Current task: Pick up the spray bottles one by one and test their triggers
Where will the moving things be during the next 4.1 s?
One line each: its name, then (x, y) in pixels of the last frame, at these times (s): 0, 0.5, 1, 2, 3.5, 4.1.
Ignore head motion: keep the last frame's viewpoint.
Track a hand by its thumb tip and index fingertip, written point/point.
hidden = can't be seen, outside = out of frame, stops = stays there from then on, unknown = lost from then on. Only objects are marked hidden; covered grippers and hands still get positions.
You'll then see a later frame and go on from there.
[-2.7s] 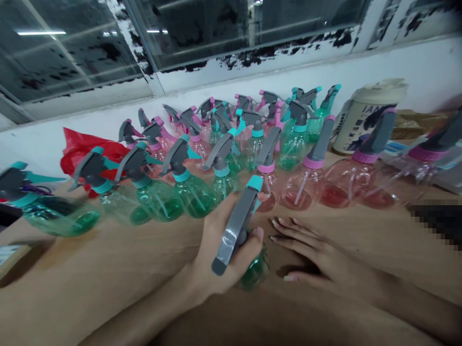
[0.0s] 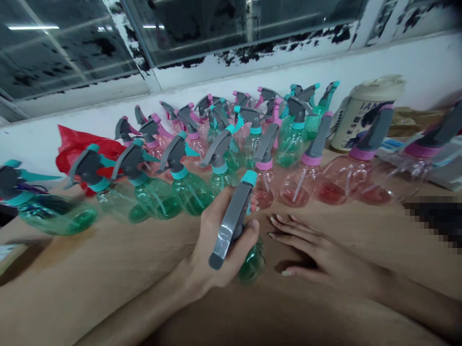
green spray bottle with grey and teal trigger: (243, 246) (244, 246) (245, 247) (246, 249) (56, 249) (72, 221)
green spray bottle with grey and teal trigger: (114, 196) (114, 196) (114, 196) (114, 196) (114, 196) (115, 210)
left hand: (251, 221)/(245, 220) (257, 223)/(255, 194) unknown
right hand: (289, 273)/(271, 235) (289, 273)/(271, 234) (288, 273)/(270, 236) (289, 273)/(271, 236) (89, 223)/(103, 185) (92, 210)/(113, 176)

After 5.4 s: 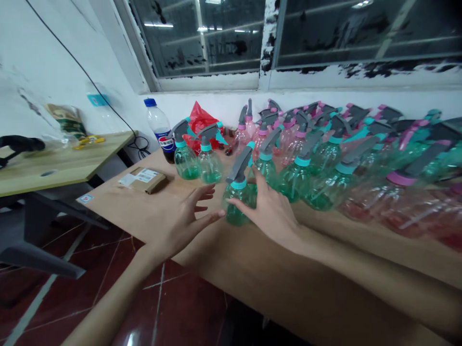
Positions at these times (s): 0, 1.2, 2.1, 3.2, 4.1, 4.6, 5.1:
green spray bottle with grey and teal trigger: (238, 196) (397, 239) (403, 231) (401, 234) (412, 234) (403, 235) (409, 234)
left hand: (222, 212)/(216, 187) (445, 219)/(437, 208) (453, 218)/(448, 202) (428, 220)/(446, 207) (439, 217)/outside (432, 215)/(456, 207) (446, 215)/outside
right hand: (233, 199)/(255, 162) (408, 260)/(421, 198) (420, 257)/(415, 211) (388, 277)/(371, 236) (385, 275)/(371, 235) (386, 275)/(371, 239) (386, 274)/(371, 235)

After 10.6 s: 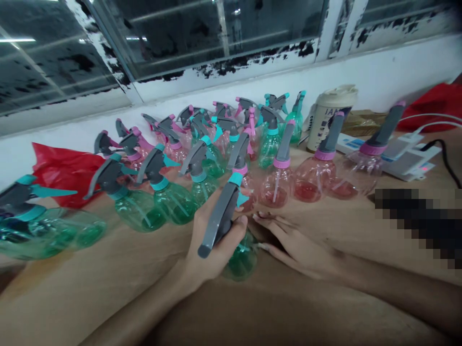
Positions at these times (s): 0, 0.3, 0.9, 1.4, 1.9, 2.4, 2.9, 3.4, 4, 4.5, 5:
green spray bottle with grey and teal trigger: (235, 247) (235, 246) (235, 247) (237, 248) (238, 250) (235, 250) (188, 280) (81, 267) (104, 223) (101, 219) (99, 215)
green spray bottle with grey and teal trigger: (134, 205) (134, 205) (134, 205) (134, 205) (134, 205) (134, 205) (134, 205) (134, 205) (134, 205) (135, 215) (132, 223)
right hand: (265, 247)/(255, 219) (264, 247)/(252, 222) (264, 249)/(253, 228) (264, 250)/(252, 228) (264, 249)/(253, 229) (263, 247)/(253, 228) (259, 262)/(246, 233) (121, 252)/(131, 233) (102, 227)/(133, 193) (115, 222)/(144, 198) (110, 234)/(143, 206)

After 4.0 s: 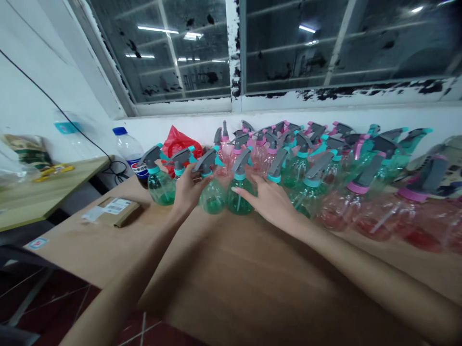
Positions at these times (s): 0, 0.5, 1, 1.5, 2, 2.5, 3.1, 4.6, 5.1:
green spray bottle with grey and teal trigger: (240, 189) (240, 190) (240, 195) (283, 266) (386, 281) (377, 261) (362, 238) (356, 241) (355, 239)
right hand: (237, 189)/(248, 172) (233, 189)/(246, 179) (232, 197)/(247, 185) (282, 281)/(283, 242) (394, 314)/(373, 261) (390, 287)/(367, 260) (375, 267)/(354, 246) (375, 272)/(353, 253) (374, 271)/(353, 253)

